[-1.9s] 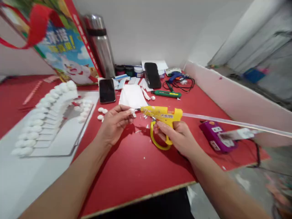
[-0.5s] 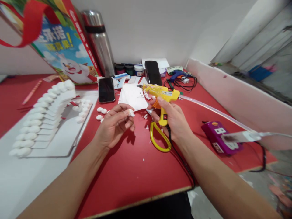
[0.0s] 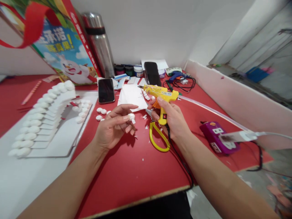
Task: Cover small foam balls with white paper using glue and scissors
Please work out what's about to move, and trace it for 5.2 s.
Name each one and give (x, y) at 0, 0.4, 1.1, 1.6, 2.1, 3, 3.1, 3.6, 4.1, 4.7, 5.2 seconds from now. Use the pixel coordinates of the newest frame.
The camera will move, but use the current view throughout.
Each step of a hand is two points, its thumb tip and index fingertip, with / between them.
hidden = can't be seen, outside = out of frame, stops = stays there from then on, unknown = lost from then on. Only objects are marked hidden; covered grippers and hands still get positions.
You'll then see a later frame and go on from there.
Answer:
yellow hot glue gun: (162, 97) (162, 97) (157, 100) (157, 101) (155, 102) (159, 103) (157, 104) (153, 107) stops
small foam ball wrapped in white paper: (131, 117) (133, 116) (138, 117) (141, 119) (141, 119) (127, 107) (125, 106) (124, 106) (124, 105) stops
left hand: (132, 118)/(136, 108) (135, 116)/(139, 114) (142, 119)/(139, 119) (144, 121)/(144, 118) (142, 118)/(142, 120) (127, 107)/(126, 109) (126, 106)/(125, 108) (127, 106)/(126, 106) (126, 106)/(125, 105) (126, 105)/(125, 106) (125, 104)/(123, 106)
right hand: (158, 96)/(152, 103) (159, 96)/(153, 103) (145, 113)/(147, 109) (143, 114)/(144, 111) (142, 116)/(144, 113) (150, 106)/(149, 118) (148, 108)/(149, 120) (145, 112)/(148, 123) (145, 112)/(151, 124) stops

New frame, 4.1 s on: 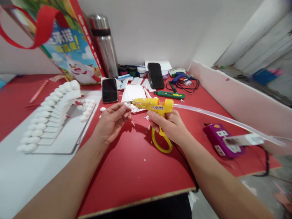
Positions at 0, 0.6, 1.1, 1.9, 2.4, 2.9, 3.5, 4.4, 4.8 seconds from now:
yellow hot glue gun: (156, 108) (157, 108) (157, 108) (189, 107) stops
small foam ball wrapped in white paper: (127, 105) (127, 105) (125, 105) (136, 112) (139, 114) (141, 115) (141, 114) (142, 117) (143, 117)
left hand: (130, 105)/(128, 105) (129, 105)/(128, 106) (128, 104)/(126, 105) (136, 112)/(139, 110) (138, 114)/(140, 115) (141, 116)/(142, 119) (141, 115)/(142, 118) (145, 118)/(144, 120) (145, 119)/(144, 120)
right hand: (148, 112)/(154, 125) (148, 112)/(155, 126) (148, 112)/(155, 125) (178, 107)/(185, 115) (184, 117)/(188, 118) (162, 109)/(156, 107) (146, 115)/(142, 113) (148, 116)/(146, 118) (149, 116)/(147, 119)

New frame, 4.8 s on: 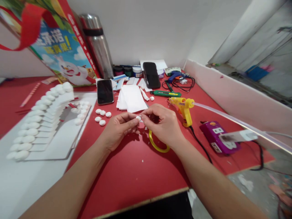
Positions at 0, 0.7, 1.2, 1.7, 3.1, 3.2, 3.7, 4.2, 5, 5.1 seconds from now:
small foam ball wrapped in white paper: (139, 118) (138, 118) (138, 118) (137, 117) (139, 118) (141, 119) (141, 120) (141, 120) (142, 123) (142, 124)
left hand: (141, 119)/(140, 120) (141, 119)/(140, 120) (141, 119)/(140, 119) (139, 118)/(138, 119) (141, 120)/(143, 115) (141, 122)/(143, 116) (143, 123)/(145, 118) (142, 121)/(144, 120) stops
right hand: (145, 116)/(143, 119) (144, 116)/(143, 119) (143, 116)/(142, 120) (144, 118)/(138, 118) (147, 111)/(147, 110) (144, 114)/(146, 112) (142, 116)/(145, 115) (146, 111)/(149, 113) (139, 119)/(145, 119) (140, 119)/(146, 119)

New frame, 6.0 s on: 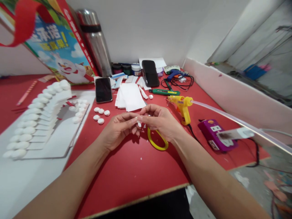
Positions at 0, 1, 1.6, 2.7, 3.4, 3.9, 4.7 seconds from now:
small foam ball wrapped in white paper: (139, 122) (137, 120) (136, 121) (134, 115) (137, 114) (136, 117) (136, 116)
left hand: (140, 119)/(142, 118) (139, 117)/(139, 121) (139, 117)/(141, 120) (139, 119)/(137, 107) (138, 116)/(139, 110) (140, 118)/(136, 110) (142, 119)/(138, 113)
right hand: (137, 116)/(142, 116) (138, 117)/(142, 115) (137, 116)/(141, 115) (142, 110)/(147, 112) (138, 114)/(141, 115) (137, 117)/(139, 118) (136, 116)/(141, 114)

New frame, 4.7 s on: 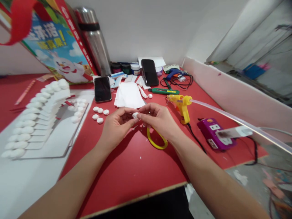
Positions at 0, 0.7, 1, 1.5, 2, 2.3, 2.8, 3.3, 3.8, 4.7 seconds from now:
scissors with yellow and red handles: (152, 127) (152, 127) (152, 127) (152, 127) (152, 127) (152, 127) (152, 127) (154, 121) (168, 132) (154, 133)
right hand: (135, 115)/(140, 113) (136, 116)/(138, 115) (136, 116)/(137, 116) (140, 109)/(142, 111) (135, 115)/(137, 114) (135, 116)/(138, 115) (142, 113)/(143, 111) (155, 126)/(158, 119) (169, 135)/(167, 131) (142, 147)/(153, 123)

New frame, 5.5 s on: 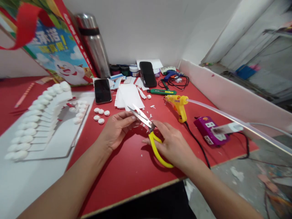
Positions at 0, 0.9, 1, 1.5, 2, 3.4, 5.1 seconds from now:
small foam ball wrapped in white paper: (135, 114) (139, 114) (138, 114) (135, 114) (134, 115) (134, 113) (106, 118)
scissors with yellow and red handles: (154, 131) (156, 119) (154, 119) (151, 124) stops
left hand: (139, 117)/(137, 114) (139, 117)/(139, 110) (140, 116)/(138, 109) (140, 116)/(137, 111) (136, 113)/(133, 110) (137, 113)/(135, 108) unknown
right hand: (146, 138)/(151, 123) (157, 122)/(160, 120) (155, 120)/(159, 119) (135, 113)/(138, 113) (134, 114)/(137, 113) (134, 113)/(137, 116) (109, 116)/(109, 116)

